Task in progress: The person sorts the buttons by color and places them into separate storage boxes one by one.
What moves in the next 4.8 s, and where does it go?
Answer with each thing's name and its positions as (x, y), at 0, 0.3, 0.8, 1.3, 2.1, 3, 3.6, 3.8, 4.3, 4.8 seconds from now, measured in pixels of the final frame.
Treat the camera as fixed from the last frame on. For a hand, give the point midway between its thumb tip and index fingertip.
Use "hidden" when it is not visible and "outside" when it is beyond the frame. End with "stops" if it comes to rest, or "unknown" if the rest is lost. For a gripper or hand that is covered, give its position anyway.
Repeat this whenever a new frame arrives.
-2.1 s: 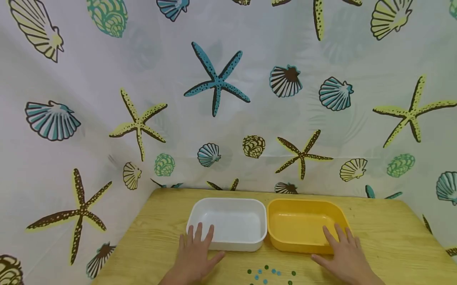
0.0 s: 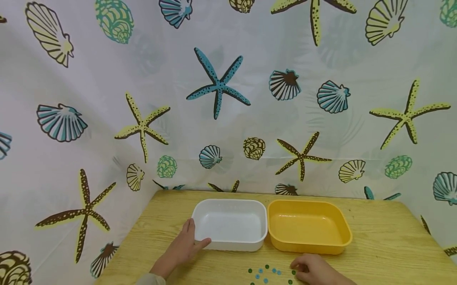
green button: (293, 272) (293, 272) (293, 271) (294, 275) (286, 260) (271, 233) (259, 225) (257, 223) (258, 220) (257, 218)
right hand: (274, 259) (273, 260) (273, 260) (276, 262) (268, 247) (254, 224) (244, 216) (242, 214) (242, 212) (242, 210)

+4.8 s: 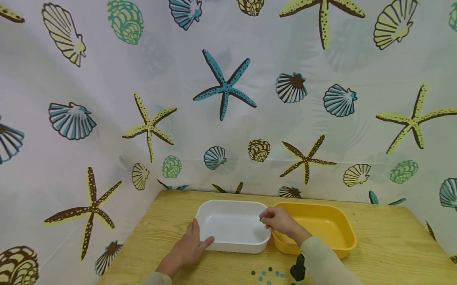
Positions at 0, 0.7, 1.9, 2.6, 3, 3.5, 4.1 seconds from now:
green button: (261, 219) (259, 233) stops
right hand: (246, 212) (247, 212) (272, 257) (272, 265) (271, 265) (273, 267) (275, 269)

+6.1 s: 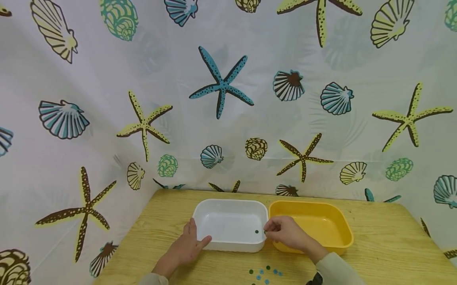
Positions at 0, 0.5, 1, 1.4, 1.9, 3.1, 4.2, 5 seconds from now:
green button: (266, 231) (263, 227) (262, 223) (262, 221) (262, 217) (259, 227) stops
right hand: (249, 223) (248, 219) (247, 215) (246, 213) (246, 209) (248, 208) (260, 251) (265, 274)

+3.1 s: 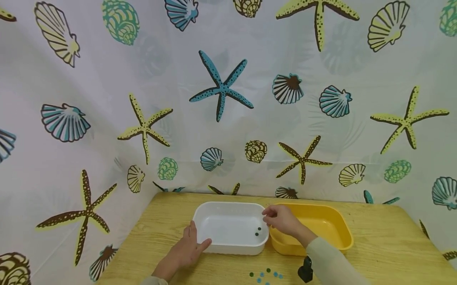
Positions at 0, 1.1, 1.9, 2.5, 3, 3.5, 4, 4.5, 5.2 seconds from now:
green button: hidden hidden hidden hidden hidden hidden (284, 273) (283, 261) (276, 246)
right hand: (248, 210) (260, 253) (266, 276) (267, 276) (267, 276) (269, 272) (268, 259) (266, 249) (259, 236)

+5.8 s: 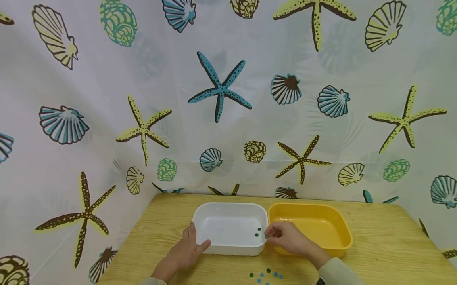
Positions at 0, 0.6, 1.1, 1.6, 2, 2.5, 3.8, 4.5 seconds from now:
green button: (266, 237) (256, 232) (252, 232) (250, 230) (250, 229) (249, 227) (248, 240) (248, 240)
right hand: (250, 228) (242, 224) (238, 224) (236, 222) (236, 221) (235, 219) (246, 230) (252, 248)

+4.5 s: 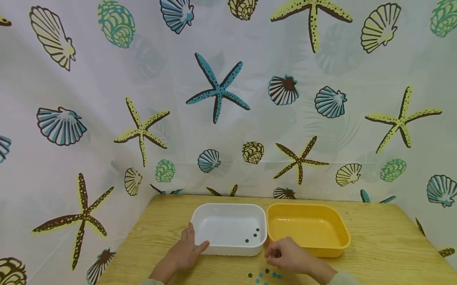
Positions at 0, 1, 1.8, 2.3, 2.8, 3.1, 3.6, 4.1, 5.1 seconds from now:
green button: (267, 271) (267, 271) (267, 270) (266, 271) (265, 272) (264, 268) (264, 259) (260, 247) (255, 234)
right hand: (250, 248) (251, 260) (250, 259) (250, 259) (249, 259) (248, 255) (248, 248) (245, 237) (241, 226)

